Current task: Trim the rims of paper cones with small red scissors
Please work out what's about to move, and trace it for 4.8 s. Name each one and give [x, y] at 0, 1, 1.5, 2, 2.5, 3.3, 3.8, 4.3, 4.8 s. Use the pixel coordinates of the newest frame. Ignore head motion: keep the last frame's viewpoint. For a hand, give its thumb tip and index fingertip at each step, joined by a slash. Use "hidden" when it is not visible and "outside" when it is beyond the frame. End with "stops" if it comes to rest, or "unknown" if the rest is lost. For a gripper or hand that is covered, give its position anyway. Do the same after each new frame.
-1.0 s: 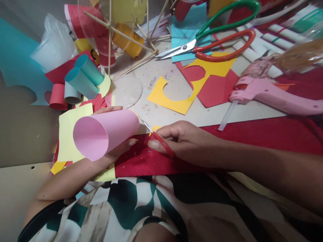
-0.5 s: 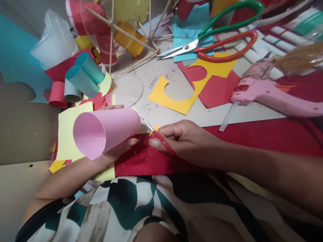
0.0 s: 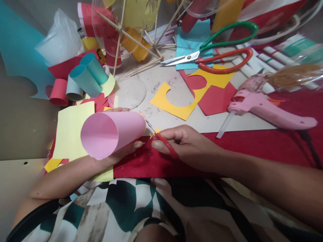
pink paper cone: [113, 133] [113, 135] [113, 136] [113, 135] [112, 135] [112, 134] [106, 128] [112, 128] [106, 125]

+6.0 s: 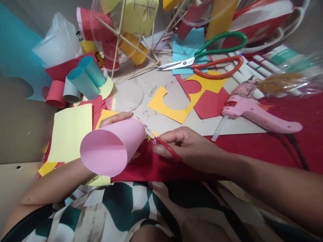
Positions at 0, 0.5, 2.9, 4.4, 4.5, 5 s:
pink paper cone: [113, 145] [113, 146] [112, 141] [111, 133] [112, 134] [114, 133]
left hand: [139, 159]/[132, 116] [141, 157]/[131, 118] [139, 158]/[129, 117] [137, 149]/[129, 122] [142, 149]/[136, 125] [142, 149]/[135, 118]

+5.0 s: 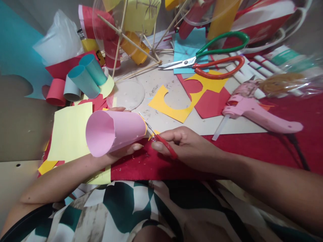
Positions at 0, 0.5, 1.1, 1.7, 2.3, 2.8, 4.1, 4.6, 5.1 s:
pink paper cone: [116, 132] [116, 130] [117, 128] [118, 129] [117, 129] [106, 114] hidden hidden hidden
left hand: [144, 148]/[136, 117] [144, 148]/[139, 131] [145, 146]/[145, 135] [144, 147]/[142, 132] [143, 147]/[141, 129] [126, 130]/[116, 112] unknown

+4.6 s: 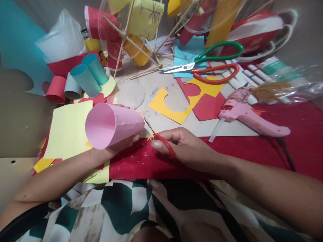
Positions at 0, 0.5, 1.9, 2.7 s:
pink paper cone: hidden hidden [116, 124] [43, 86]

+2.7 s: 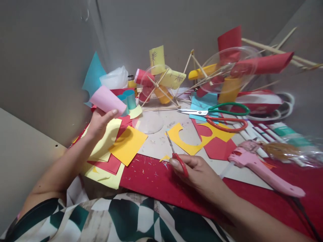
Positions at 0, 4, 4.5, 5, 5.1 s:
pink paper cone: [108, 101] [100, 116] stops
small red scissors: [175, 156] hidden [176, 167] stops
left hand: [118, 111]/[113, 102] [104, 98]/[107, 97] [124, 122]/[117, 112] [123, 112]/[121, 108] [123, 112]/[121, 107]

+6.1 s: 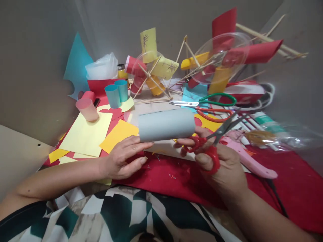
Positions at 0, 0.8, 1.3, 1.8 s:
small red scissors: [212, 143] [236, 132] [285, 125] outside
grey-blue paper tube: [167, 124] [187, 122] [217, 108] [294, 91]
golden yellow paper square: [119, 136] [121, 139] [122, 139] [111, 123]
left hand: [143, 158]/[160, 144] [123, 136]/[120, 123] [126, 133]/[121, 130] [115, 111]/[113, 100]
right hand: [189, 152]/[178, 143] [213, 133]/[196, 131] [259, 122]/[243, 122] outside

